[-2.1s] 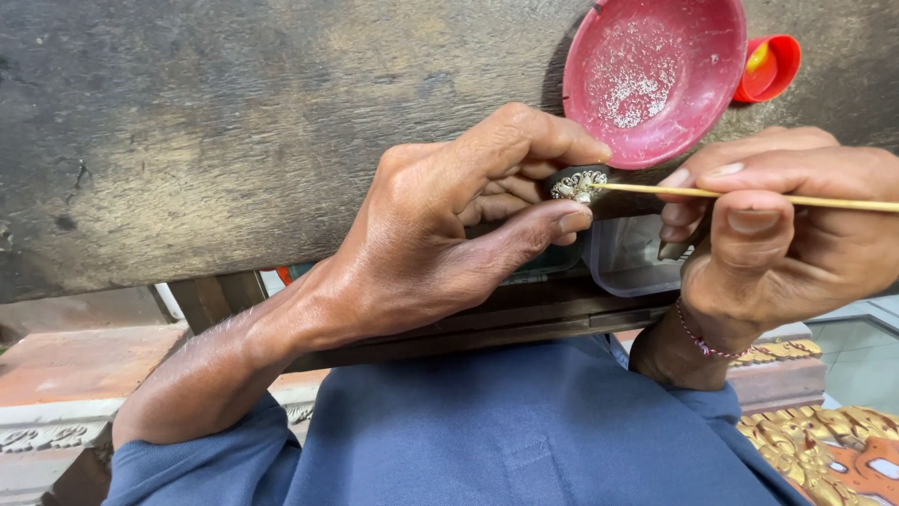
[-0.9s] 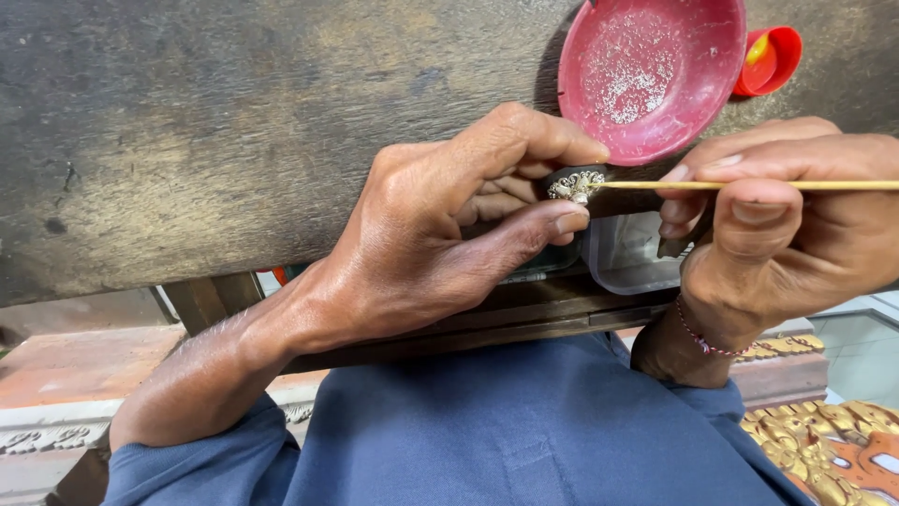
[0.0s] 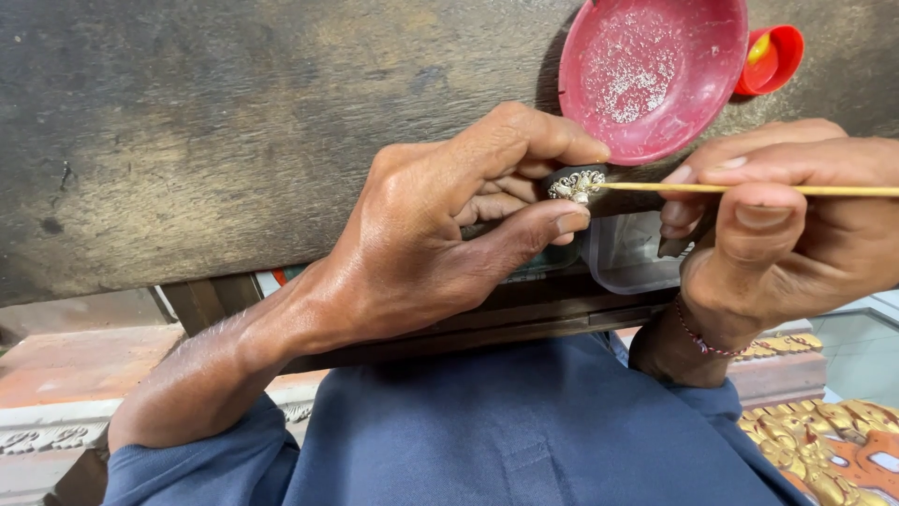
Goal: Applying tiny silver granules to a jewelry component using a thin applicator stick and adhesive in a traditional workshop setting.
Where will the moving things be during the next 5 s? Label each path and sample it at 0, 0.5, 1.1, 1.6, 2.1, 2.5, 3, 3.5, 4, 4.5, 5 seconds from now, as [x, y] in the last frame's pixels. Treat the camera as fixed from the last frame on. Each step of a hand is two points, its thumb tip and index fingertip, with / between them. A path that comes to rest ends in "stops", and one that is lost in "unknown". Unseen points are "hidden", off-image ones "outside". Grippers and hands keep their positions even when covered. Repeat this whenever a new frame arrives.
thin wooden applicator stick: [751, 188] [752, 189] [754, 190] [755, 194] [755, 196] [757, 197] [754, 196] [753, 197] [764, 207] [767, 234] [764, 237]
right hand: [773, 184]/[735, 170] [770, 181]/[727, 171] [772, 179]/[733, 171] [780, 182]/[736, 177] [762, 190]/[728, 172] [781, 193]/[742, 181] [771, 195]/[737, 180] [768, 193]/[732, 178] [806, 209]/[732, 194] [769, 224]/[753, 210] [754, 222]/[743, 203]

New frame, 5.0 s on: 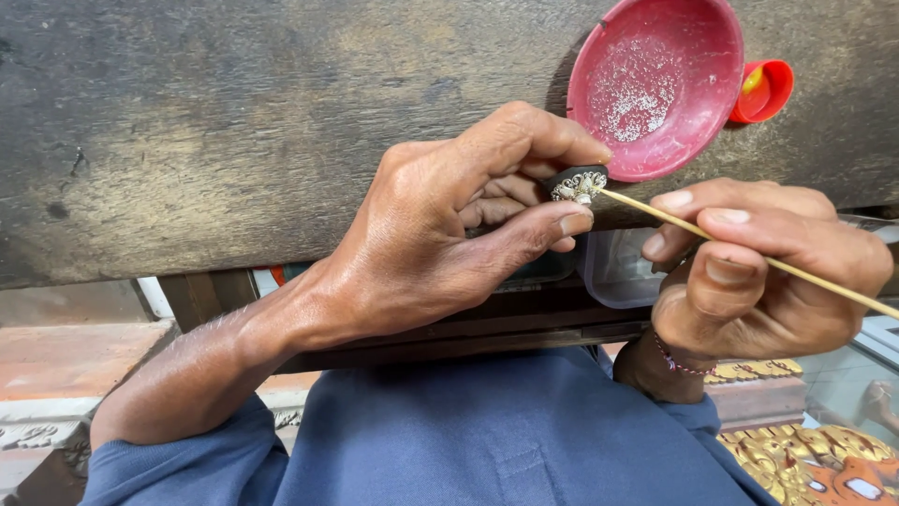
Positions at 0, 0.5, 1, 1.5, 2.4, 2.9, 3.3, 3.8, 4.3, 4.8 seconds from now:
thin wooden applicator stick: [751, 253] [749, 251] [747, 249] [745, 254] [743, 252] [742, 253] [740, 253] [738, 250] [739, 249] [820, 274]
right hand: [743, 238]/[732, 221] [735, 236]/[728, 224] [745, 238]/[729, 226] [734, 240]/[732, 226] [737, 240]/[731, 224] [733, 243]/[728, 225] [733, 246]/[719, 230] [733, 242]/[719, 233] [740, 247]/[724, 223] [759, 251]/[737, 227]

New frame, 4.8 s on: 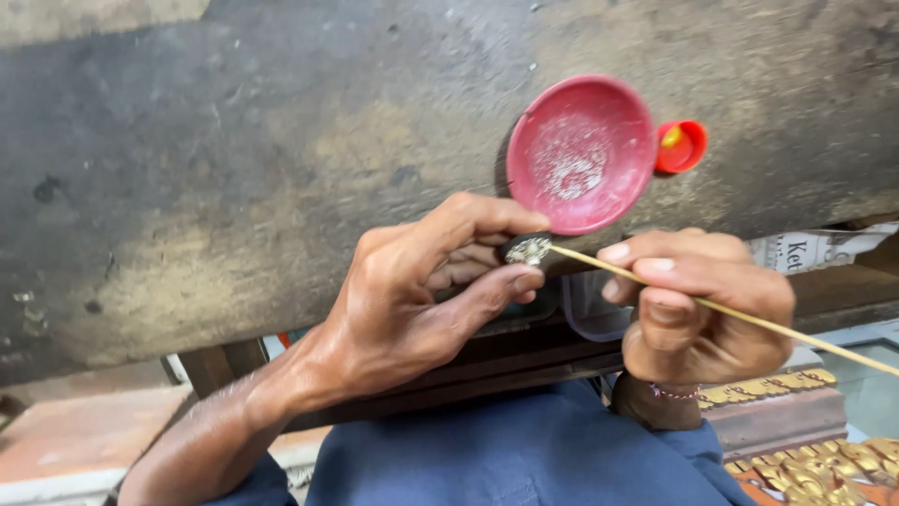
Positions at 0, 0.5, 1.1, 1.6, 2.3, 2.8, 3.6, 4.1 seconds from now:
thin wooden applicator stick: [725, 311] [861, 216] [861, 225] [853, 228] [694, 316] [674, 318] stops
silver filigree jewelry piece on a dark base: [528, 250] [540, 245] [538, 244] [534, 243] [502, 227] stops
left hand: [532, 285]/[538, 223] [535, 275]/[535, 219] [536, 274]/[529, 224] [534, 274]/[525, 222] [519, 264]/[495, 204] stops
right hand: [668, 295]/[660, 271] [825, 184]/[805, 181] [799, 182]/[783, 168] [785, 173]/[767, 167] [662, 295]/[667, 279] [630, 304]/[643, 274] [624, 301]/[626, 269] [622, 303]/[625, 273]

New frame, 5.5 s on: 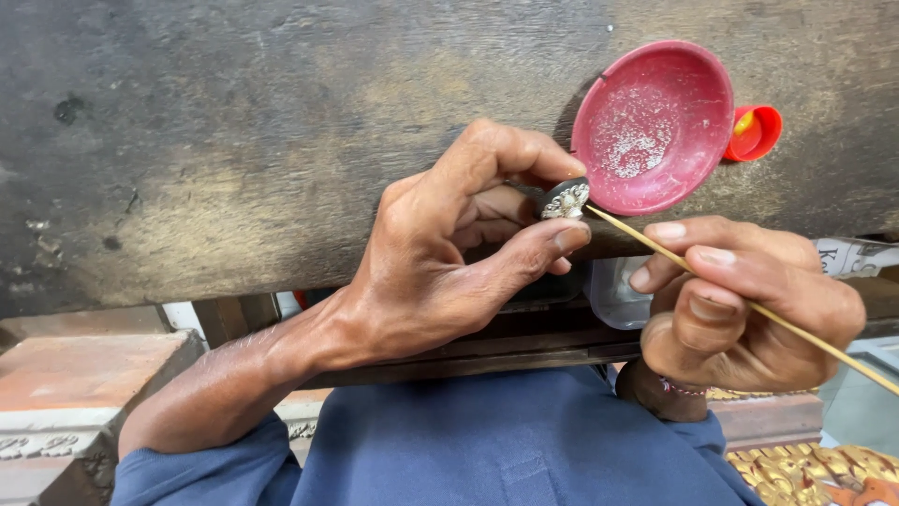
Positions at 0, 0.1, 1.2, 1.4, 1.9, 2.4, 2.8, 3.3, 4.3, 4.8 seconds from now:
thin wooden applicator stick: [743, 298] [757, 292] [762, 233] [758, 229] [756, 225] [756, 240] [754, 232] [753, 230] [746, 234] [748, 236]
right hand: [718, 287]/[721, 267] [742, 280]/[733, 264] [750, 220]/[740, 210] [749, 212]/[737, 211] [744, 206]/[735, 210] [743, 222]/[729, 217] [738, 214]/[726, 210] [742, 211]/[730, 207] [737, 217]/[722, 207] [740, 219]/[725, 206]

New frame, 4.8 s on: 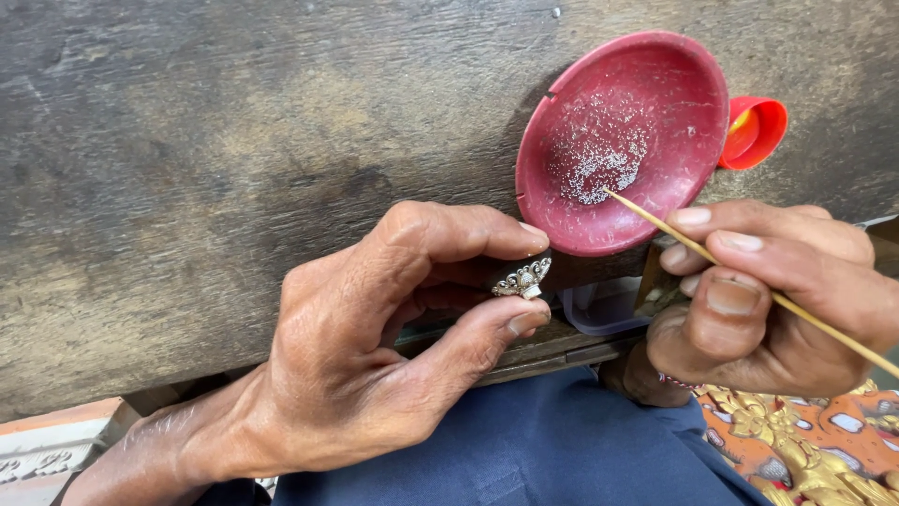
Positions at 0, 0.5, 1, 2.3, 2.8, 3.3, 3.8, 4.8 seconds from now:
thin wooden applicator stick: [754, 284] [764, 298] [740, 347] [728, 351] [728, 347] [725, 351] [724, 367] [751, 378]
silver filigree jewelry piece on a dark base: [523, 275] [527, 293] [522, 311] [522, 308] [524, 305] [522, 309] [523, 308] [538, 309]
left hand: [531, 313]/[518, 238] [538, 332]/[535, 255] [534, 341]/[543, 286] [532, 335]/[543, 285] [534, 335]/[546, 280] [533, 339]/[545, 284] [534, 339]/[549, 284] [550, 347]/[560, 276]
right hand: [745, 267]/[724, 237] [795, 316]/[778, 276] [761, 353]/[739, 326] [742, 353]/[713, 323] [737, 353]/[705, 320] [745, 353]/[706, 323] [740, 378]/[705, 331] [733, 376]/[728, 334]

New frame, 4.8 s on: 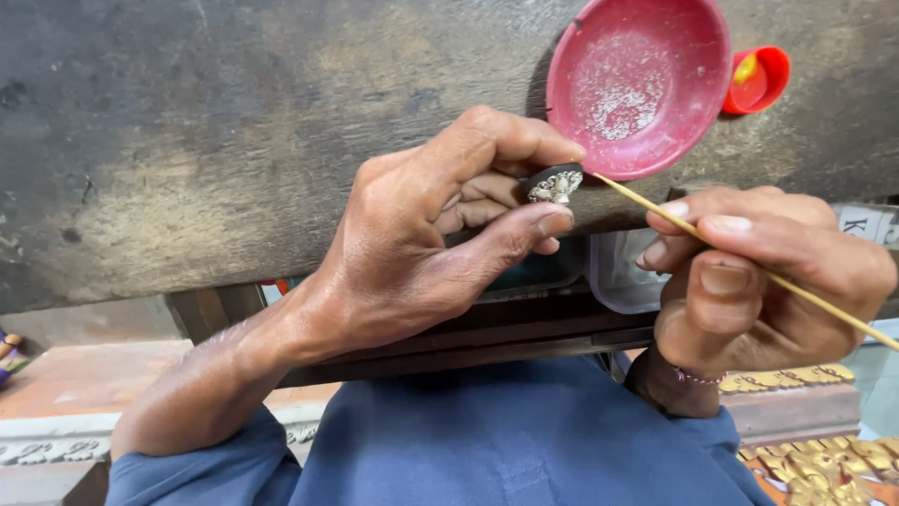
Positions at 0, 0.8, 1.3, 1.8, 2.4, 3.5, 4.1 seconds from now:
thin wooden applicator stick: [747, 260] [731, 283] [721, 279] [720, 278] [721, 277] [718, 278] [714, 275]
right hand: [728, 249]/[728, 232] [694, 268]/[703, 245] [688, 268]/[694, 244] stops

